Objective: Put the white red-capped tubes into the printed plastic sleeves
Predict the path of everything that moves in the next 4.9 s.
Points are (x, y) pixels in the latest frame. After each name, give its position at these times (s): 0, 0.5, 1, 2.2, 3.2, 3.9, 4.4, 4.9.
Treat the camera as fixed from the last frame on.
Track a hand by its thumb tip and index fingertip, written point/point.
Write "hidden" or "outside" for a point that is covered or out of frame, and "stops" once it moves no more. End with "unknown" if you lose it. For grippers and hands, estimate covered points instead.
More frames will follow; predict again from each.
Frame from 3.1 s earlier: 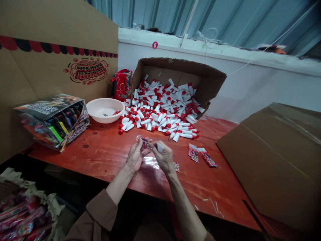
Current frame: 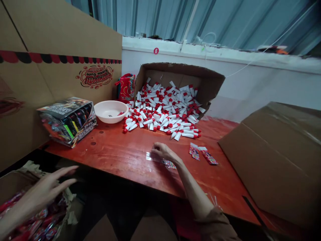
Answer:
white red-capped tube: hidden hidden hidden (167, 145) (157, 146) (152, 143) (106, 157) hidden
printed plastic sleeve: (160, 158) (164, 150) (162, 147) (151, 139) (149, 136) (153, 144) (108, 158) hidden
left hand: (77, 179)/(78, 169) (147, 150)/(147, 149) (161, 144)/(159, 145) (147, 132)/(147, 136) (155, 139)/(156, 141) (155, 141)/(155, 141) (112, 163)/(111, 160) unknown
right hand: (154, 150)/(154, 152) (161, 149)/(162, 153) (163, 148)/(163, 149) (169, 148)/(166, 145) (159, 149)/(158, 145) (157, 152)/(157, 156) (169, 151)/(169, 152) (153, 154)/(155, 158)

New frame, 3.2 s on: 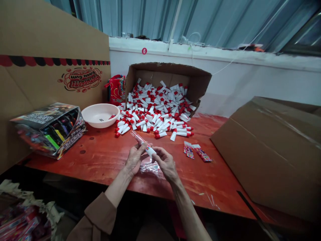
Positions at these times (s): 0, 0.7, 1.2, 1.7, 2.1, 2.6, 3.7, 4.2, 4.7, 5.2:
white red-capped tube: (149, 151) (144, 147) (94, 168) hidden hidden hidden hidden hidden hidden hidden
printed plastic sleeve: (140, 141) (145, 149) (95, 170) hidden hidden hidden hidden hidden hidden hidden
white red-capped tube: (174, 136) (174, 136) (174, 136) (174, 136) (174, 136) (174, 136) (174, 135) (166, 144) (159, 151) (154, 152)
printed plastic sleeve: hidden hidden hidden (149, 162) (150, 158) (160, 152) (143, 139) (139, 140) (142, 140) (143, 143)
printed plastic sleeve: hidden hidden hidden hidden hidden (148, 174) (142, 161) (140, 162) (141, 162) hidden
left hand: (147, 144)/(148, 145) (147, 145)/(147, 145) (101, 175)/(100, 171) unknown
right hand: (151, 154)/(151, 149) (150, 156)/(151, 160) (162, 153)/(162, 155) (147, 159)/(149, 162) (151, 158)/(151, 156) (163, 152)/(161, 154) (170, 132)/(175, 132) (168, 148)/(168, 144) (161, 156)/(160, 152) (153, 153)/(154, 152)

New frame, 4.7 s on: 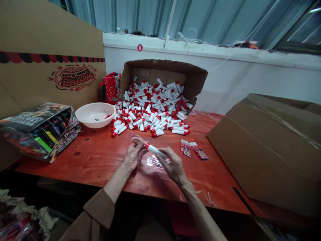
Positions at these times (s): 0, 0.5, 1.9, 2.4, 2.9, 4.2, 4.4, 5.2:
white red-capped tube: (155, 151) (151, 152) (142, 145) (87, 159) hidden hidden hidden hidden
printed plastic sleeve: (139, 141) (140, 143) (143, 146) (90, 160) hidden hidden hidden hidden
white red-capped tube: (158, 134) (158, 134) (158, 134) (158, 134) (158, 134) (153, 136) (147, 148) (148, 150)
printed plastic sleeve: (138, 163) hidden (141, 163) (144, 163) (135, 164) (132, 143) (132, 143) (134, 142)
left hand: (143, 140)/(142, 141) (144, 143)/(145, 143) (143, 144)/(144, 143) (93, 160)/(92, 159) (76, 192)/(77, 179) (130, 139)/(130, 142) (130, 140)/(130, 143) (133, 139)/(133, 141)
right hand: (158, 156)/(157, 152) (150, 153)/(151, 152) (145, 159)/(148, 156) (144, 158)/(145, 161) (134, 160)/(137, 162) (151, 138)/(149, 138) (145, 150)/(143, 147) (145, 151)/(146, 148)

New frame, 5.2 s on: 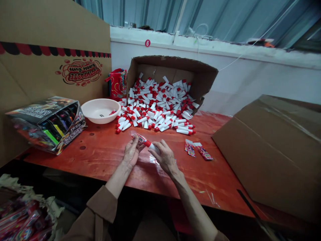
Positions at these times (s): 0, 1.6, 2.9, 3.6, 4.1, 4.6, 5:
white red-capped tube: (153, 147) (146, 145) hidden hidden hidden hidden hidden
printed plastic sleeve: (140, 139) (147, 148) hidden hidden hidden hidden hidden
white red-capped tube: hidden hidden hidden hidden (130, 130) (136, 143) (141, 146)
printed plastic sleeve: (166, 160) (166, 160) (160, 151) (132, 142) (112, 137) (121, 139) (126, 139)
left hand: (139, 136)/(138, 138) (146, 144)/(150, 144) (86, 185)/(87, 177) (135, 138)/(134, 143) (112, 133)/(114, 138) (121, 134)/(123, 139) (129, 135)/(131, 138)
right hand: (150, 149)/(151, 146) (151, 156)/(151, 164) (165, 151)/(167, 155) (139, 141)/(142, 148) (128, 132)/(129, 132) (138, 145)/(140, 145) (142, 149)/(141, 149)

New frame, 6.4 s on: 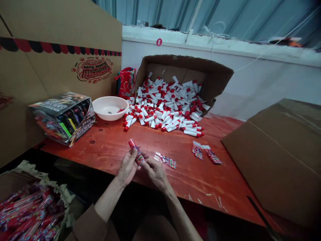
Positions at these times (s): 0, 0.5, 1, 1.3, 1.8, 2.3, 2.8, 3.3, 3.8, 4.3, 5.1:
white red-capped tube: (136, 151) (123, 162) hidden hidden hidden hidden hidden hidden hidden hidden hidden
printed plastic sleeve: (138, 154) (124, 164) hidden hidden hidden hidden hidden hidden hidden hidden hidden
white red-capped tube: hidden hidden hidden hidden hidden (133, 138) (146, 146) (149, 147) stops
printed plastic sleeve: (166, 160) (166, 160) (162, 152) (148, 155) (119, 137) (115, 138) (129, 141) (134, 136) stops
white red-capped tube: hidden hidden hidden hidden hidden (142, 130) (155, 137) stops
left hand: (138, 149)/(140, 147) (126, 160)/(128, 157) (78, 182)/(77, 171) (149, 152)/(150, 151) (122, 133)/(121, 138) (117, 134)/(118, 137) (130, 136)/(130, 140) (141, 139)/(140, 139) (137, 137)/(140, 139) (137, 137)/(142, 138) (135, 137)/(140, 136)
right hand: (142, 162)/(141, 168) (149, 163)/(147, 164) (165, 151)/(169, 154) (153, 153)/(155, 153) (127, 131)/(128, 136) (134, 136)/(133, 137) (146, 149)/(147, 150) (148, 149)/(149, 148) stops

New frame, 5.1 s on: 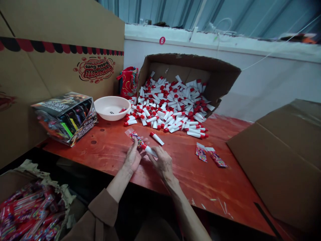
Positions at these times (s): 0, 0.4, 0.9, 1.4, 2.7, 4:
printed plastic sleeve: (135, 138) (137, 140) (137, 140) (139, 139) (149, 154) hidden
printed plastic sleeve: (201, 152) (201, 152) (201, 152) (201, 152) (201, 152) (175, 150)
left hand: (136, 138)/(141, 137) (135, 138)/(141, 137) (137, 139)/(141, 139) (140, 138)/(145, 139) (145, 147)/(149, 146) (92, 171)/(93, 164)
right hand: (149, 152)/(150, 151) (151, 154)/(151, 154) (149, 155)/(150, 154) (150, 152)/(150, 151) (150, 163)/(150, 170) (179, 156)/(179, 153)

